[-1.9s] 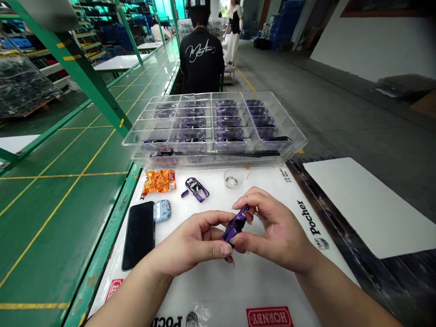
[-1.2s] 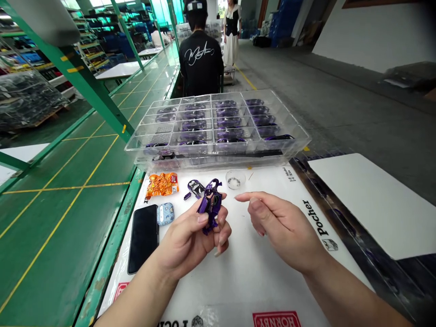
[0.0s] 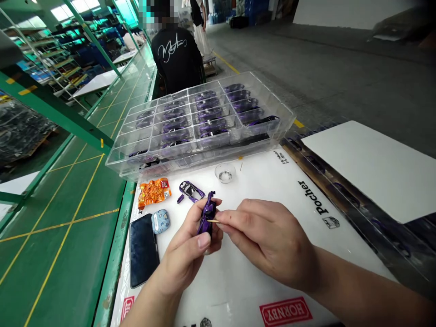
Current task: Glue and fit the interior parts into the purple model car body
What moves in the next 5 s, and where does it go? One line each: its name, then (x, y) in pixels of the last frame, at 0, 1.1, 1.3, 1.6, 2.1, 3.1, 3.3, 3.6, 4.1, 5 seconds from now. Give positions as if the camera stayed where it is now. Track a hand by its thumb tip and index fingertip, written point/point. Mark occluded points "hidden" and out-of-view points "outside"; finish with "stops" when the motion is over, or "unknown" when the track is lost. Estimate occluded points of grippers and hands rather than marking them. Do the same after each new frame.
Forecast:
left hand: (208, 234)/(219, 202) (201, 227)/(221, 205) (198, 223)/(219, 203) (201, 226)/(223, 206) (197, 223)/(225, 204) (209, 235)/(226, 207) (210, 236)/(226, 209) (213, 239)/(227, 212) (217, 238)/(228, 212) (218, 240)/(228, 216)
right hand: (226, 226)/(217, 221) (234, 238)/(222, 222) (236, 235)/(221, 218) (243, 241)/(223, 221) (240, 234)/(222, 218) (235, 229)/(221, 218) stops

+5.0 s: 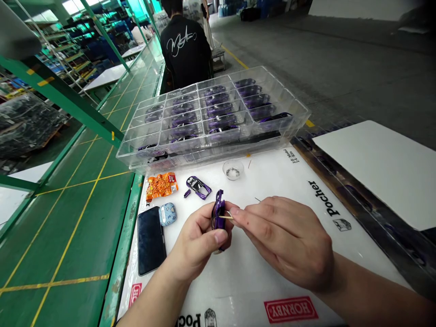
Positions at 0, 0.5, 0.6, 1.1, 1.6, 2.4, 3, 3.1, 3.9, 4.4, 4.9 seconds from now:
purple model car body: (219, 219) (219, 218) (218, 218) (219, 217) (219, 215) (205, 205) (212, 204) (218, 206) (219, 210) (225, 217) (223, 214)
thin wooden cotton swab: (228, 217) (227, 217) (227, 217) (229, 216) (229, 209) (248, 220) (252, 234) stops
left hand: (228, 234)/(237, 212) (227, 233)/(233, 215) (227, 233)/(232, 217) (228, 234)/(231, 219) (226, 230)/(233, 209) (203, 207)/(217, 191) (223, 220)/(227, 200) (231, 226)/(231, 202) (224, 227)/(212, 201) (225, 234)/(217, 210) (225, 231)/(214, 206)
right hand: (244, 224)/(231, 213) (244, 222)/(230, 212) (244, 222)/(230, 212) (243, 221)/(232, 211) (238, 213)/(229, 207) (246, 218)/(247, 227) (235, 208)/(233, 203) (235, 206)/(230, 185) (237, 206)/(233, 188) (244, 198)/(238, 193) (233, 226)/(228, 191)

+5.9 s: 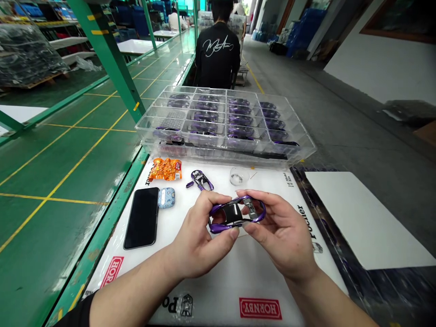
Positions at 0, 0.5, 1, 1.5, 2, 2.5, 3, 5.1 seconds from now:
purple model car body: (236, 213) (231, 208) (233, 211) (233, 202) (233, 202) (238, 156) (181, 99) hidden
left hand: (237, 230)/(230, 207) (229, 222)/(223, 193) (229, 226)/(231, 195) (226, 214)/(225, 192) (225, 213)/(226, 195) (222, 207)/(219, 190) (236, 233)/(228, 219) (239, 237)/(229, 221)
right hand: (240, 222)/(247, 193) (256, 203)/(247, 189) (255, 199)/(253, 212) (257, 196)/(256, 210) (255, 195)/(250, 196) (249, 156)/(252, 157) (181, 81)/(184, 90) (150, 123)/(161, 125)

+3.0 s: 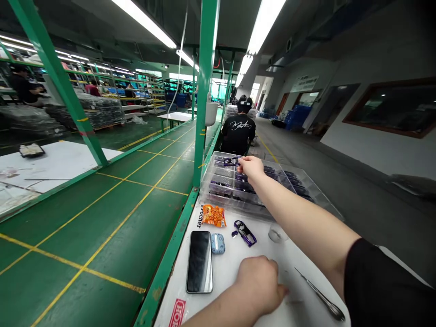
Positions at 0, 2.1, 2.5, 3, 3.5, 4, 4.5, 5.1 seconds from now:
purple model car body: (230, 163) hidden hidden (228, 172) stops
purple model car body: (219, 186) (220, 182) (230, 182) (278, 257) (286, 250) (284, 250) (282, 253) (284, 263)
left hand: (290, 295)/(275, 278) (294, 301)/(276, 281) (292, 290)/(280, 278) (270, 231)/(284, 256) (285, 247)/(290, 251) (285, 246)/(291, 248) (292, 265)/(284, 253) (298, 266)/(285, 255)
right hand: (238, 155)/(238, 160) (214, 178)/(220, 180) (231, 183)/(231, 179) (284, 265)/(280, 250) (306, 252)/(304, 240) (303, 245)/(290, 239) (301, 247)/(286, 237) (298, 250)/(285, 239)

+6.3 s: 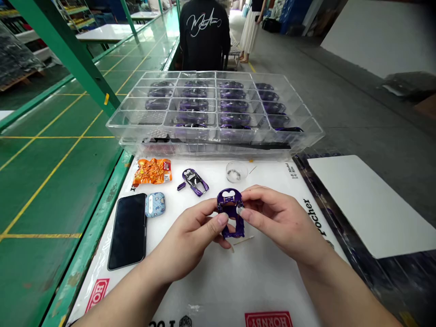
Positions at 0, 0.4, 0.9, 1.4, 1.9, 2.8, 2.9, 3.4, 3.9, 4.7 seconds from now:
purple model car body: (231, 213) (230, 214) (229, 216) (236, 222) (241, 228) (245, 234) (245, 234) (247, 233) (235, 224) (230, 223)
left hand: (234, 214)/(241, 215) (232, 212)/(238, 216) (226, 209)/(233, 209) (236, 219)/(242, 218) (236, 223)/(242, 221) (236, 223)/(242, 226) (236, 223)/(242, 224) (239, 225)/(243, 225) (237, 221)/(232, 217) (239, 228)/(230, 215)
right hand: (238, 210)/(233, 203) (240, 209)/(234, 204) (243, 208)/(232, 202) (241, 204)/(236, 202) (245, 205)/(238, 204) (246, 204)/(241, 198) (247, 204)/(241, 197) (246, 201)/(239, 196) (255, 185)/(246, 183) (256, 166)/(259, 171)

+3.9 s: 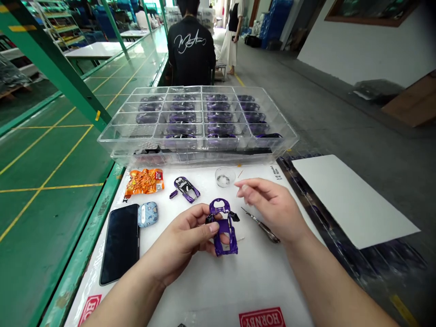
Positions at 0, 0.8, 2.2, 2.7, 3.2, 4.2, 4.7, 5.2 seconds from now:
purple model car body: (223, 226) (219, 225) (218, 222) (218, 223) (218, 222) (217, 221) stops
wooden toothpick: (240, 174) (244, 171) (241, 171) (231, 176) (231, 176) (233, 172) (248, 172) (235, 184)
left hand: (224, 222)/(221, 219) (225, 229)/(219, 218) (223, 223)/(220, 209) (224, 225)/(222, 211) (224, 224)/(221, 210) (222, 222)/(218, 209) (224, 221)/(219, 209) (220, 219)/(219, 202)
right hand: (239, 188)/(233, 187) (244, 171)/(247, 175) (245, 169)/(244, 171) (232, 174)/(230, 176) (233, 174)/(231, 176) (235, 168)/(240, 168) (246, 164)/(252, 165) (238, 178)/(241, 179)

